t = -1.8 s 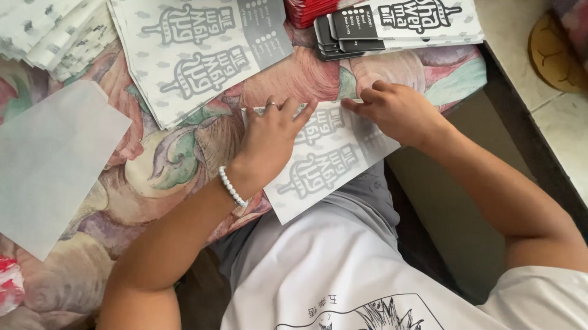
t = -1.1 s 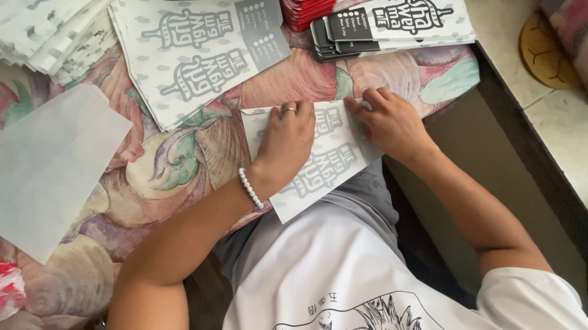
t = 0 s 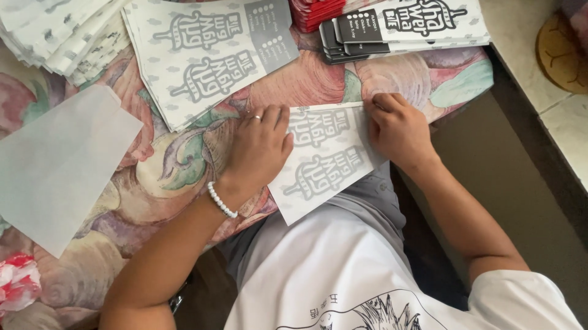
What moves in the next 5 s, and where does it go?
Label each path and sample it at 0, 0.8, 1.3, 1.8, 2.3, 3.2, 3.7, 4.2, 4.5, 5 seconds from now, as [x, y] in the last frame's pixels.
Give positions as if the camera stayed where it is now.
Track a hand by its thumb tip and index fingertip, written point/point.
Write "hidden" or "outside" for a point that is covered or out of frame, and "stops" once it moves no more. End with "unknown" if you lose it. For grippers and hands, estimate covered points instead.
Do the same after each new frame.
printed shawarma paper wrapper: [319, 153] [321, 153] [321, 155] [352, 64] [340, 96] [328, 108] [340, 119] [344, 124] stops
left hand: [291, 136]/[289, 107] [312, 129]/[307, 109] [331, 107]/[333, 93] [294, 78]/[294, 67] [260, 128]/[254, 93] [257, 123]/[261, 111] [282, 162]/[293, 151] [285, 167]/[292, 162] [284, 169]/[291, 163] [284, 170]/[291, 169]
right hand: [374, 117]/[369, 113] [379, 115]/[372, 105] [382, 124]/[366, 93] [399, 88]/[421, 31] [385, 75]/[406, 77] [322, 165]/[322, 165] [315, 176]/[309, 174] [317, 160]/[311, 156] [310, 162]/[316, 165] [311, 165]/[319, 166]

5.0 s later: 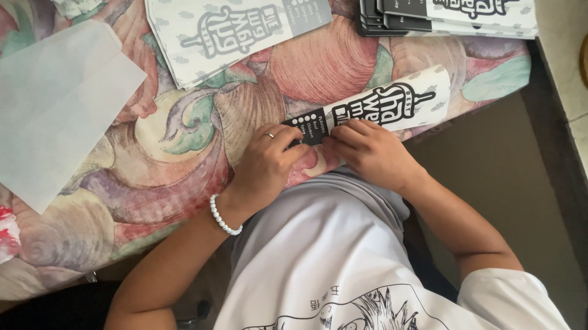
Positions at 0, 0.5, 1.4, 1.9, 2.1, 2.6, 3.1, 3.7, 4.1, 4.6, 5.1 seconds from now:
left hand: [300, 148]/[308, 149] [303, 148]/[307, 146] [305, 151]/[305, 147] [308, 152]/[309, 144] [309, 155]/[309, 146] [307, 159]/[333, 136] [337, 164]/[338, 141] [333, 146]/[338, 139] [327, 150]/[333, 138] [336, 153]/[350, 138] [335, 159]/[349, 137]
right hand: [332, 146]/[338, 148] [344, 145]/[344, 143] [385, 136]/[381, 133] [359, 121]/[348, 114] [325, 115]/[327, 117] [429, 72]/[428, 64] [416, 131]/[398, 128] [404, 132]/[404, 129] [402, 133]/[404, 132] [400, 121]/[386, 112] [415, 77]/[397, 74]

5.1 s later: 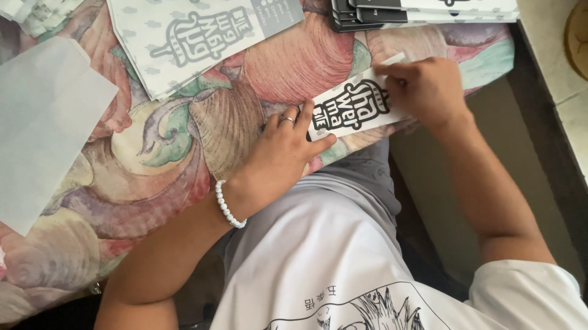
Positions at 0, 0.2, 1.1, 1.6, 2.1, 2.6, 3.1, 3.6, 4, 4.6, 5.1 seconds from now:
printed shawarma paper wrapper: [345, 106] [345, 106] [346, 106] [436, 0] outside stops
printed shawarma paper wrapper: [200, 27] [200, 27] [200, 27] [200, 27] [200, 27] [197, 2] stops
left hand: [318, 159]/[331, 137] [319, 160]/[330, 136] [289, 126]/[290, 106] [326, 28]/[311, 10] [184, 81]/[136, 31] [178, 102]/[132, 48] [150, 62]/[132, 55] [154, 65]/[145, 64] [160, 63]/[150, 59] [159, 61]/[149, 57] [173, 74]/[167, 72]
right hand: [395, 70]/[377, 68] [417, 71]/[406, 62] [385, 131]/[376, 129] outside [218, 65]/[210, 32] [184, 62]/[179, 60] [181, 56]/[188, 59] [190, 57]/[165, 58] [177, 67]/[178, 57] [176, 60]/[180, 54] [175, 50]/[176, 49]

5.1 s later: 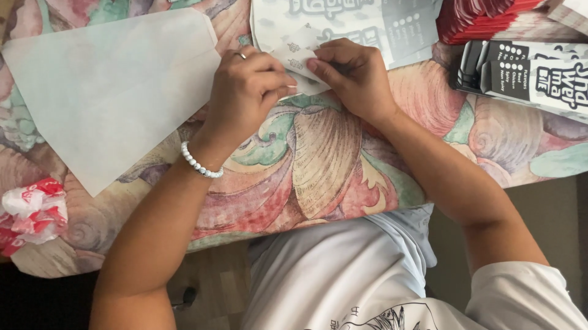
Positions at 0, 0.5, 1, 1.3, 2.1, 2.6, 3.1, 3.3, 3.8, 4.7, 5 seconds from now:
printed shawarma paper wrapper: [338, 25] [337, 27] [340, 50] [392, 111] [436, 110] [439, 108] [440, 107] [447, 105] [440, 104] [387, 178] [386, 179]
left hand: [299, 87]/[295, 83] [291, 79]/[289, 71] [291, 84]/[294, 64] [337, 110]/[341, 89] [395, 111]/[390, 103] [395, 117]/[382, 112] [396, 118]/[389, 95] [391, 114]/[374, 85] [387, 118]/[378, 104] [353, 118]/[350, 118] [347, 118]/[346, 117]
right hand: [309, 64]/[308, 63] [303, 85]/[308, 70] [429, 13]/[447, 54] [369, 208]/[353, 188] [502, 146]/[570, 112] [497, 149]/[570, 116] [494, 140]/[553, 114] [526, 148]/outside [538, 98]/[536, 101] [389, 124]/[388, 123] [396, 126]/[395, 126]

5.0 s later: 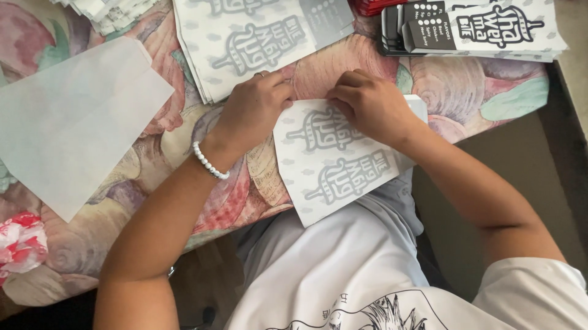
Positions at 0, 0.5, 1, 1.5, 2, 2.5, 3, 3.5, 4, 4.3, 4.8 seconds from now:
left hand: [288, 103]/[286, 102] [283, 103]/[284, 108] [286, 105]/[288, 113] [255, 104]/[252, 115] [304, 130]/[311, 106] [303, 132]/[319, 101] [305, 136]/[329, 110] [317, 132]/[342, 103] [339, 131]/[343, 114] [343, 129]/[364, 103] [345, 131]/[369, 105]
right hand: [334, 100]/[333, 101] [354, 106]/[335, 100] [348, 108]/[332, 110] [351, 108]/[318, 111] [382, 101]/[371, 108] [395, 107]/[384, 109] [394, 108]/[360, 109] [405, 111]/[408, 116] [403, 111]/[387, 110] [404, 110]/[388, 108] [413, 112]/[410, 113]

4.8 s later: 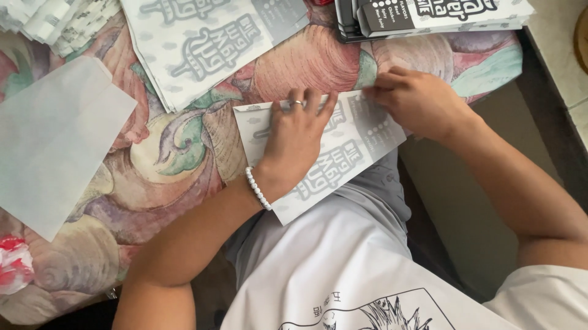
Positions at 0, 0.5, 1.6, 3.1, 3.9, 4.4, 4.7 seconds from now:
printed shawarma paper wrapper: [318, 148] [318, 148] [316, 148] [370, 63] [345, 115] [317, 115] [309, 104]
left hand: [312, 124]/[332, 95] [316, 123]/[333, 93] [291, 136]/[287, 100] [325, 78]/[329, 51] [214, 113]/[236, 77] [248, 110]/[248, 108] [248, 111]/[246, 106]
right hand: [379, 97]/[376, 99] [370, 107]/[361, 100] [368, 106]/[365, 100] [432, 94]/[451, 20] [344, 77]/[360, 72] [297, 84]/[293, 70] [299, 123]/[299, 99]

